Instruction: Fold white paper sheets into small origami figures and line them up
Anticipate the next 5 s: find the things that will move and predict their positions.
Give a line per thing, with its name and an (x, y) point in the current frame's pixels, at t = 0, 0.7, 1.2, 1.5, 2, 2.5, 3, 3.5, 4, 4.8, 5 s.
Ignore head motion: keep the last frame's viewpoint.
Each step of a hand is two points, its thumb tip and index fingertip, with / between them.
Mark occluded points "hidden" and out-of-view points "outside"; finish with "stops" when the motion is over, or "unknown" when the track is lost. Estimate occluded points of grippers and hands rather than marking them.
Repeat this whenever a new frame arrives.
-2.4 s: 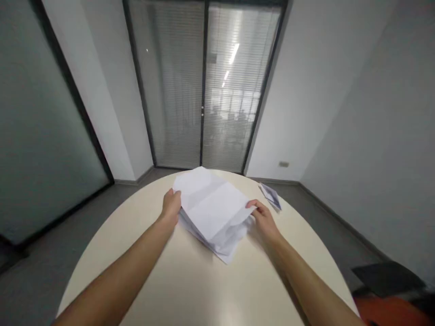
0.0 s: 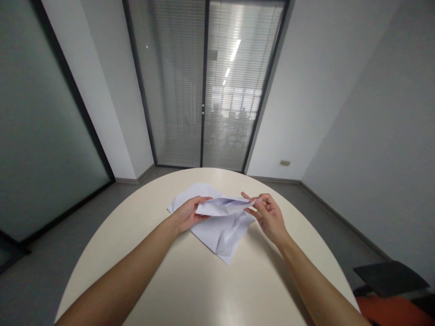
white origami paper with diagonal creases: (224, 207) (226, 214) (223, 219) (223, 219) (232, 220) (235, 219) (223, 210) (236, 220) (232, 206) (241, 213) (231, 207)
left hand: (208, 201)/(214, 199) (217, 203)/(217, 208) (216, 206)/(213, 215) (215, 205)/(212, 214) (223, 222)/(224, 207) (220, 209)/(227, 207) (201, 185)/(206, 188) (214, 203)/(215, 208) (201, 183)/(201, 187) (217, 207)/(217, 188) (210, 195)/(210, 184)
right hand: (256, 201)/(258, 203) (243, 211)/(246, 202) (244, 215)/(235, 215) (240, 215)/(236, 214) (251, 200)/(253, 202) (253, 198)/(256, 199) (239, 210)/(242, 197) (253, 208)/(248, 201) (254, 206)/(248, 196) (259, 205)/(253, 195) (255, 202)/(249, 193)

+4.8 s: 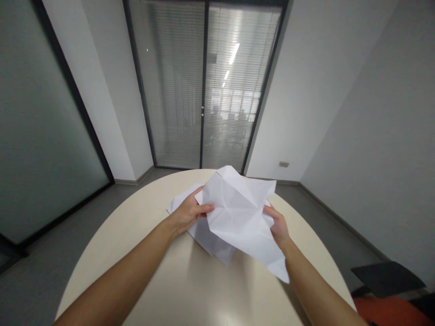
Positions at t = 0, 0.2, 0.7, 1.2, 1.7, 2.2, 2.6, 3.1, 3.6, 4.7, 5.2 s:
stack of white paper sheets: (203, 229) (203, 229) (203, 229) (203, 229) (209, 219) (223, 203) (213, 221) (193, 229) (184, 224) (152, 205) (152, 205)
white origami paper with diagonal creases: (240, 213) (230, 207) (211, 216) (211, 218) (210, 216) hidden hidden hidden hidden hidden hidden
smooth white paper sheet: hidden hidden hidden hidden hidden hidden (212, 218) (193, 227) (186, 222) (155, 204) (155, 204)
left hand: (217, 208)/(217, 189) (210, 196)/(210, 185) (183, 195)/(176, 183) (211, 224)/(215, 207) unknown
right hand: (258, 205)/(251, 196) (253, 202)/(248, 194) (244, 206)/(248, 189) (237, 214)/(241, 197) (239, 213)/(244, 203) (251, 209)/(253, 199) (220, 274)/(209, 250) (219, 259)/(213, 229) (238, 219)/(236, 212) (227, 213)/(230, 202) (224, 213)/(229, 200)

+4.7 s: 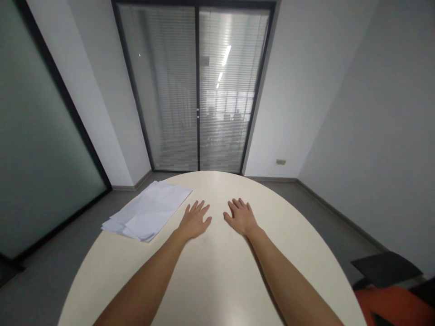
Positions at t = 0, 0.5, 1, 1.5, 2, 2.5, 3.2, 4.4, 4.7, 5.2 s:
smooth white paper sheet: (153, 209) (153, 209) (153, 209) (153, 209) (153, 209) (153, 209) (153, 209) (219, 223) (222, 224) (223, 223)

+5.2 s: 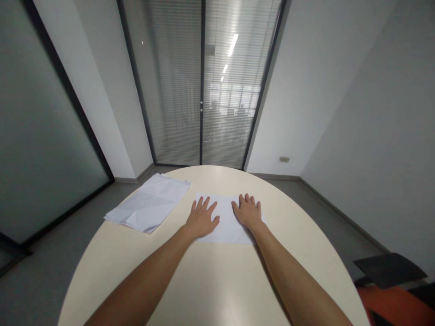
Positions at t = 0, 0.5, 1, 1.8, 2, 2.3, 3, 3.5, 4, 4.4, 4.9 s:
smooth white paper sheet: (226, 218) (225, 218) (224, 212) (220, 211) (218, 209) (224, 208) (217, 203) (218, 206) stops
right hand: (233, 202)/(240, 194) (229, 204)/(233, 196) (218, 207)/(220, 198) (226, 203)/(225, 200) (223, 208)/(223, 201) (230, 203)/(232, 199) (221, 214)/(220, 203) (220, 218)/(222, 203) (225, 220)/(222, 209) (229, 237)/(224, 213) (232, 228)/(226, 214)

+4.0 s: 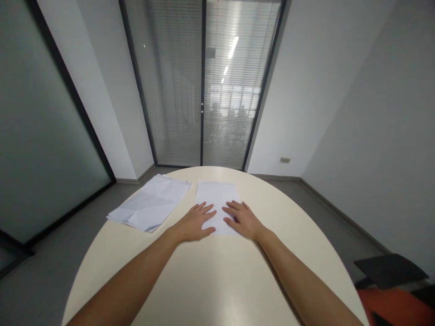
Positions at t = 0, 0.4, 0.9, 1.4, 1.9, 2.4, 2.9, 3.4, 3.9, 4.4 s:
left hand: (214, 231)/(218, 212) (214, 227)/(217, 213) (213, 226)/(215, 218) (208, 218)/(211, 215) (206, 209)/(206, 205) (205, 207)/(204, 197) (206, 207)/(205, 196) (207, 211)/(206, 197) (205, 208)/(205, 196) (203, 203)/(204, 198)
right hand: (226, 220)/(223, 208) (229, 236)/(225, 212) (232, 227)/(227, 214) (239, 214)/(235, 212) (244, 207)/(243, 202) (245, 202)/(244, 196) (246, 202)/(245, 195) (246, 203)/(245, 195) (244, 205)/(243, 196) (245, 206)/(244, 201)

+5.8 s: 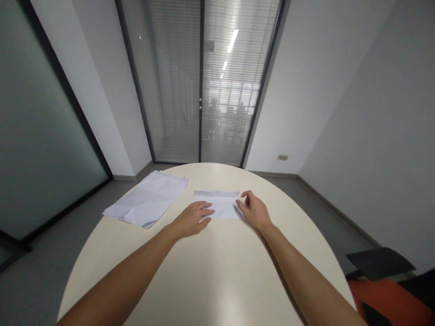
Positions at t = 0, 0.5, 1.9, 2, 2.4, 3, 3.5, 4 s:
smooth white paper sheet: (218, 205) (215, 217) (219, 216) (217, 215) (215, 209) (216, 204) (217, 202) (220, 201)
left hand: (209, 218)/(215, 213) (209, 221)/(215, 213) (212, 218)/(214, 206) (211, 216)/(212, 206) (215, 224)/(216, 214) (204, 216)/(212, 211) (207, 209)/(210, 210) (201, 199)/(199, 196)
right hand: (237, 202)/(239, 197) (221, 224)/(216, 208) (230, 209)/(228, 200) (229, 210)/(225, 201) (221, 225)/(217, 210) (225, 220)/(219, 208) (231, 216)/(223, 207) (237, 196)/(240, 200)

